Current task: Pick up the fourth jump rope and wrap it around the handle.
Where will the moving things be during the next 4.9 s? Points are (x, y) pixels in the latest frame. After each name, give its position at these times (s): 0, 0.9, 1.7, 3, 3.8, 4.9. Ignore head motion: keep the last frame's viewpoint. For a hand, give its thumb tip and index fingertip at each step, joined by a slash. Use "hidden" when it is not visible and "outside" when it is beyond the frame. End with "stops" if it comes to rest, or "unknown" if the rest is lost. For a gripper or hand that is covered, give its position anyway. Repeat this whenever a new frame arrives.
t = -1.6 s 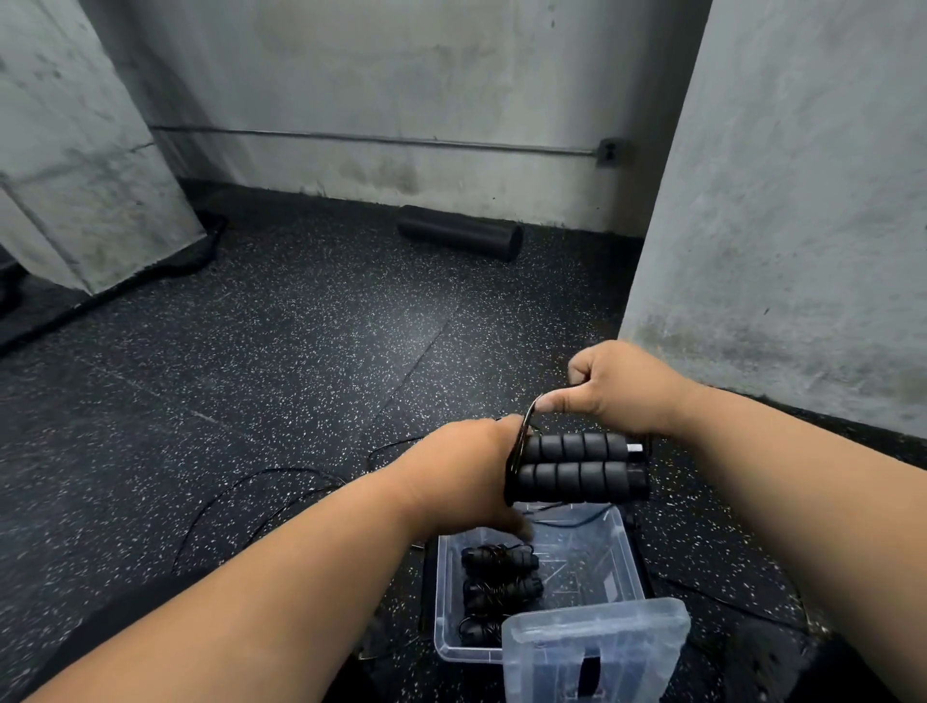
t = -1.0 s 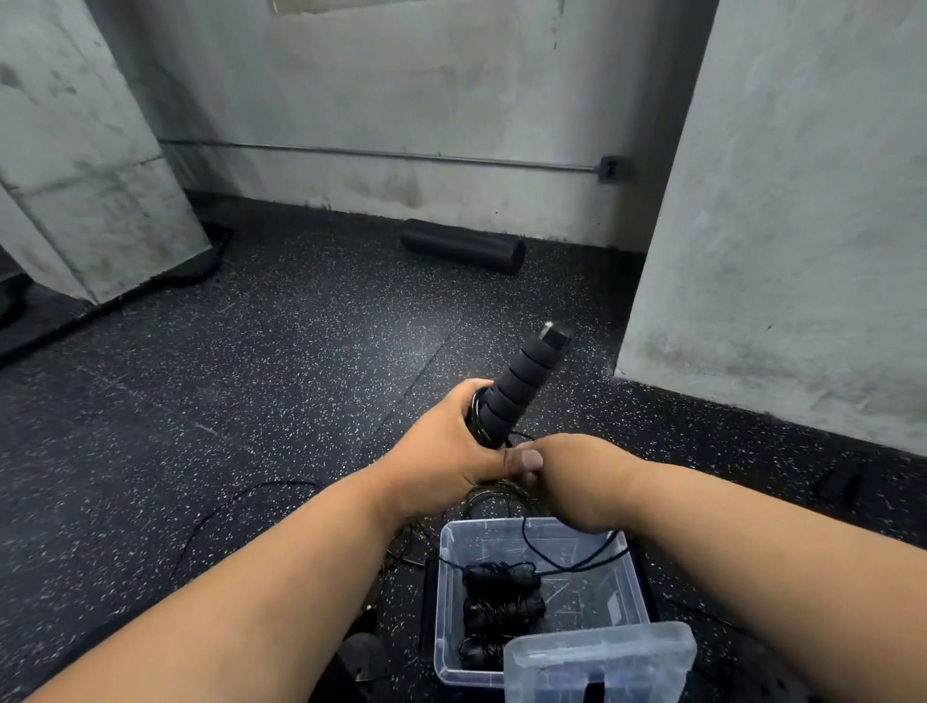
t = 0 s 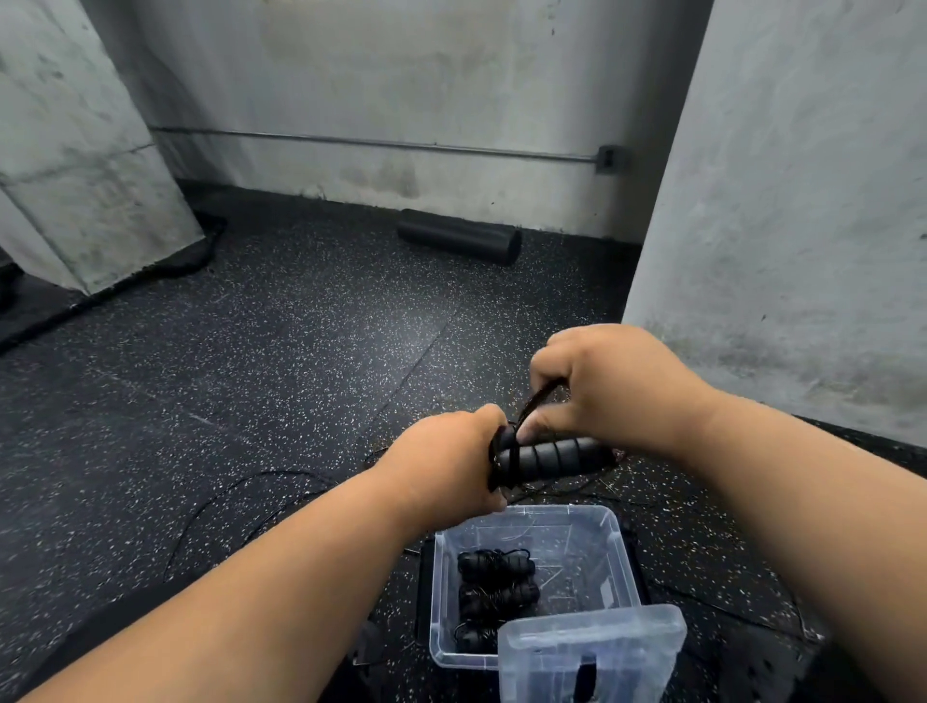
black jump rope with foam handles: (510, 461) (544, 468) (469, 443) (472, 420) (517, 433) (500, 405)
left hand: (501, 494)/(492, 442) (559, 523)/(539, 449) (478, 471)/(458, 433) (474, 444)/(466, 399) (556, 490)/(525, 379) (539, 447)/(507, 373)
right hand: (514, 434)/(547, 405) (545, 388)/(602, 390) (492, 477)/(519, 469) (504, 462)/(529, 468) (563, 423)/(561, 440) (548, 401)/(561, 434)

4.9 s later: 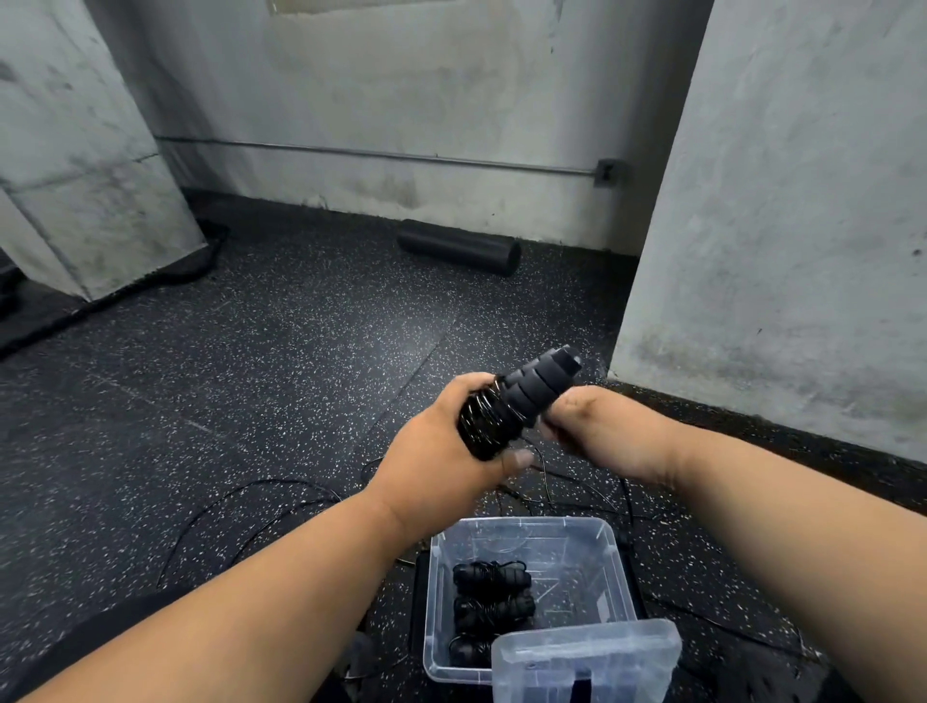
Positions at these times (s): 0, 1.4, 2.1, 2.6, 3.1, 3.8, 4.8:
black jump rope with foam handles: (494, 416) (469, 406) (488, 406) (483, 397) (482, 396) (503, 413) (413, 375)
left hand: (532, 458)/(501, 384) (513, 425)/(479, 375) (525, 434)/(504, 395) (524, 417)/(509, 398) (525, 410)/(507, 399) (535, 429)/(532, 429) (437, 369)/(439, 380)
right hand: (542, 413)/(554, 445) (538, 429)/(540, 459) (527, 463)/(534, 478) (539, 425)/(562, 443) (556, 387)/(548, 401) (546, 406)/(537, 430) (615, 399)/(605, 408)

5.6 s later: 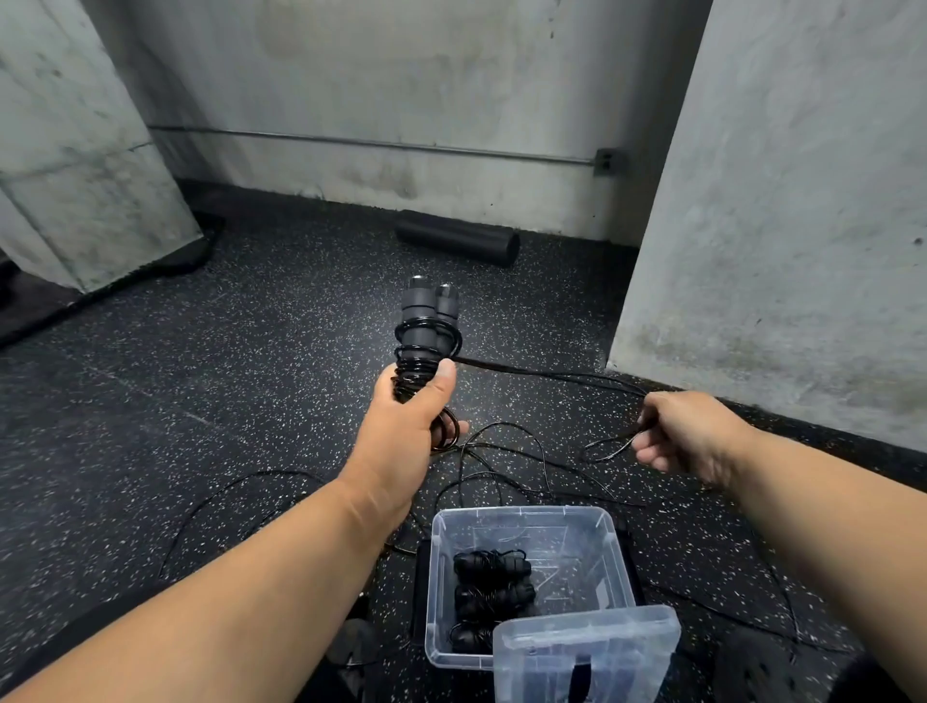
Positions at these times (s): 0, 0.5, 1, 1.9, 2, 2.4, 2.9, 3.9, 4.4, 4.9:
black jump rope with foam handles: (423, 362) (431, 360) (448, 360) (510, 414) (504, 414) (513, 401) (506, 397) (538, 479) (497, 424) (507, 446)
left hand: (445, 359)/(436, 359) (460, 363)/(420, 337) (477, 373)/(460, 327) (537, 441)/(535, 384) (532, 438)/(533, 392) (533, 429)/(521, 356) (526, 420)/(507, 357) (566, 535)/(561, 441) (524, 452)/(517, 383) (532, 482)/(535, 421)
right hand: (651, 417)/(639, 426) (642, 435)/(632, 444) (613, 446)/(630, 425) (528, 422)/(507, 421) (528, 422)/(497, 406) (547, 390)/(526, 396) (545, 374)/(532, 428) (553, 436)/(570, 445) (552, 444)/(551, 465) (551, 462)/(579, 477)

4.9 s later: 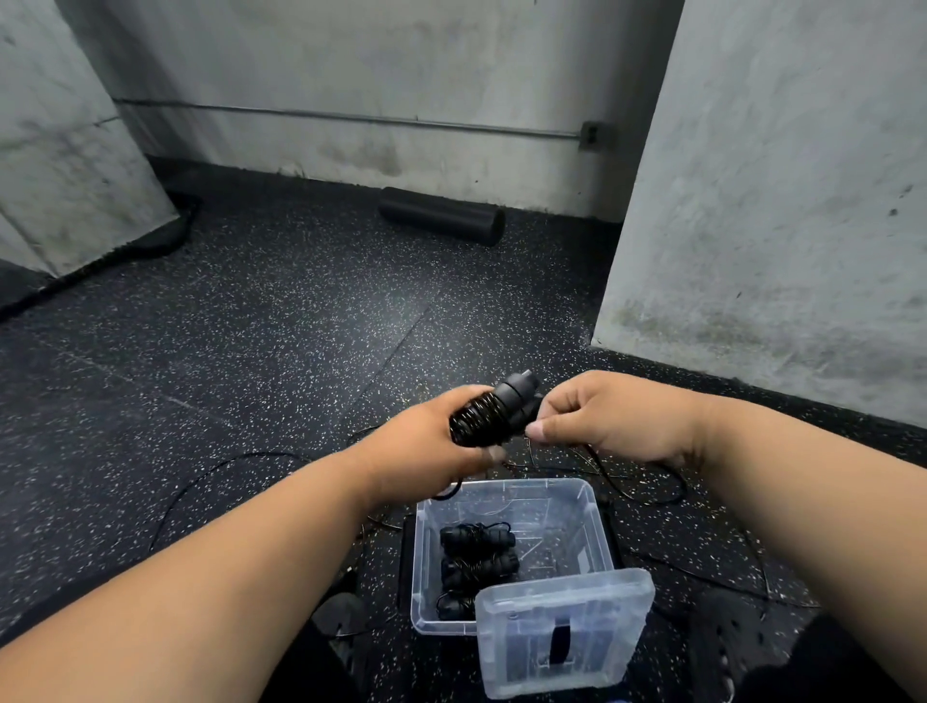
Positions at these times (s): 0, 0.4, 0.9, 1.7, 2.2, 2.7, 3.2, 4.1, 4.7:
black jump rope with foam handles: (482, 417) (478, 395) (484, 376) (470, 364) (479, 370) (480, 368) (476, 367) (471, 368) (454, 359)
left hand: (507, 452)/(510, 393) (505, 411)/(497, 381) (500, 374)/(499, 371) (486, 359)/(485, 356) (500, 374)/(480, 342) (505, 375)/(481, 338) (495, 373)/(484, 349) (502, 376)/(477, 345) (481, 353)/(462, 337)
right hand: (525, 432)/(553, 446) (525, 407)/(544, 429) (566, 340)/(566, 343) (548, 349)/(568, 361) (567, 339)/(562, 347) (568, 344)/(562, 349) (554, 364)/(543, 371) (480, 440)/(506, 459) (468, 427)/(470, 438)

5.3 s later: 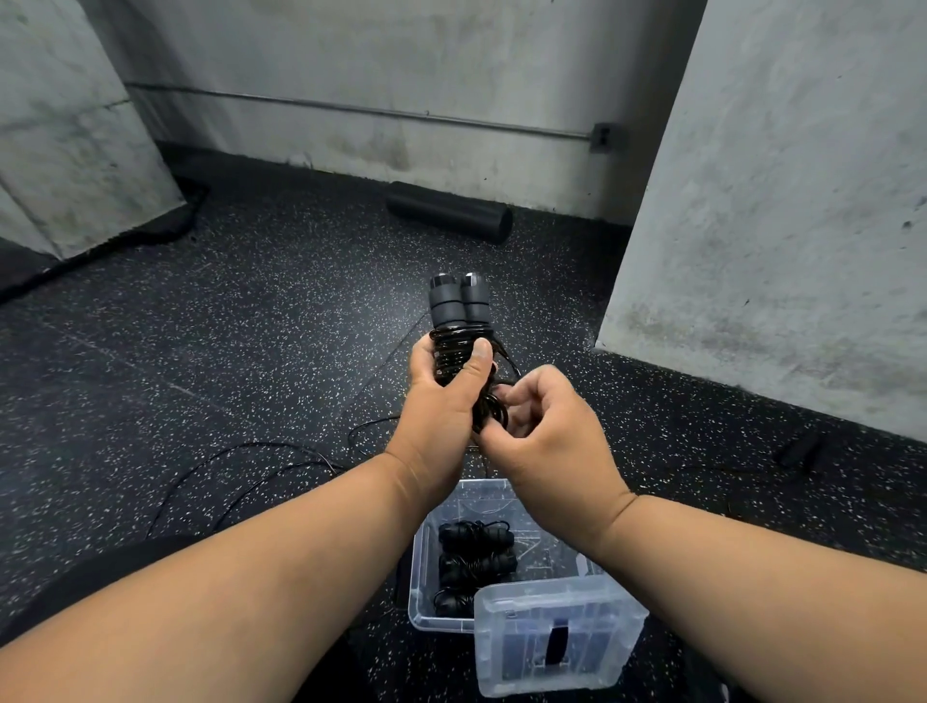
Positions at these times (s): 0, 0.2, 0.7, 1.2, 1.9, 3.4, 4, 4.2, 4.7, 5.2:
black jump rope with foam handles: (461, 355) (463, 354) (453, 355) (450, 358) (521, 397) (512, 400) (512, 396) (516, 390) (516, 383) (510, 380)
left hand: (489, 346)/(466, 335) (497, 349)/(471, 335) (485, 350)/(449, 332) (479, 350)/(450, 330) (527, 381)/(527, 376) (521, 390)/(523, 368) (529, 377)/(527, 361) (532, 371)/(535, 363) (521, 351)/(527, 355) (531, 361)/(514, 358)
right hand: (480, 421)/(505, 412) (487, 423)/(522, 432) (489, 428)/(513, 444) (545, 353)/(546, 359) (542, 357)/(543, 364) (528, 386)/(536, 370) (543, 381)/(548, 375) (550, 362)/(564, 358) (546, 348)/(564, 353) (541, 357)/(556, 352)

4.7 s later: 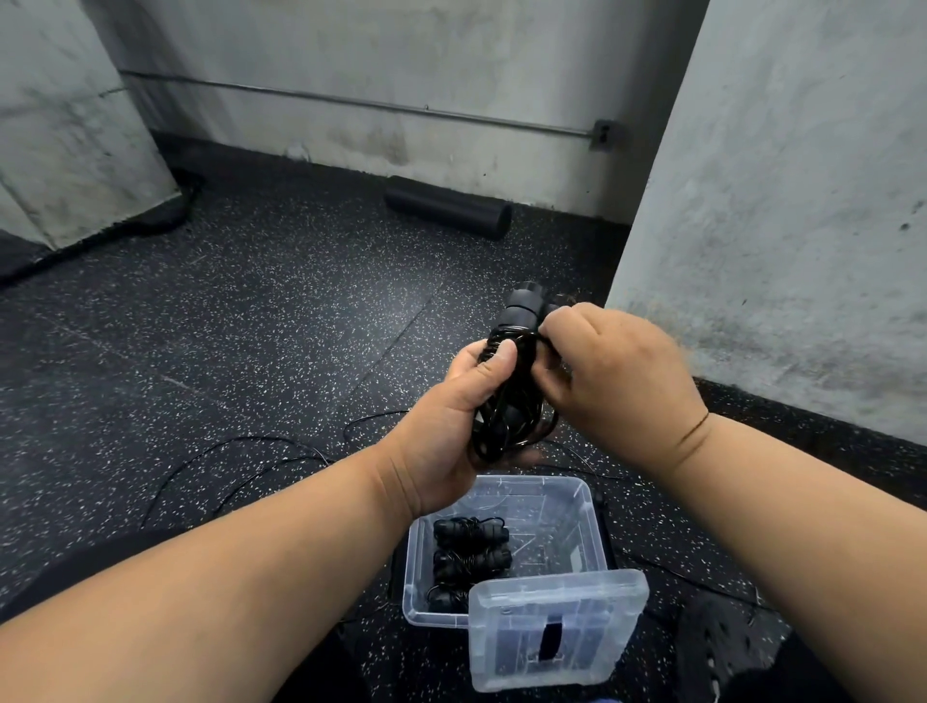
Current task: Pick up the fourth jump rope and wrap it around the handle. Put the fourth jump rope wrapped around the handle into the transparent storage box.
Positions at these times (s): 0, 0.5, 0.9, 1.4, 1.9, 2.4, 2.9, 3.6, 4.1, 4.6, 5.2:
black jump rope with foam handles: (514, 378) (508, 376) (503, 383) (515, 386) (520, 379) (525, 392) (509, 403) (541, 519) (544, 557) (550, 565) (544, 566)
left hand: (521, 347)/(526, 351) (530, 357)/(513, 354) (522, 361)/(505, 360) (537, 374)/(517, 365) (536, 359)/(526, 360) (522, 374)/(533, 389) (513, 380)/(539, 413) (504, 447)/(479, 445) (495, 441)/(472, 446) (493, 437)/(472, 445) (474, 455)/(458, 449)
right hand: (546, 344)/(563, 349) (540, 353)/(555, 348) (534, 374)/(546, 369) (549, 373)/(554, 371) (565, 361)/(578, 362) (592, 313)/(613, 309) (541, 346)/(540, 370) (526, 485)/(555, 483) (531, 528)/(543, 506) (550, 520)/(544, 524) (522, 531)/(521, 535)

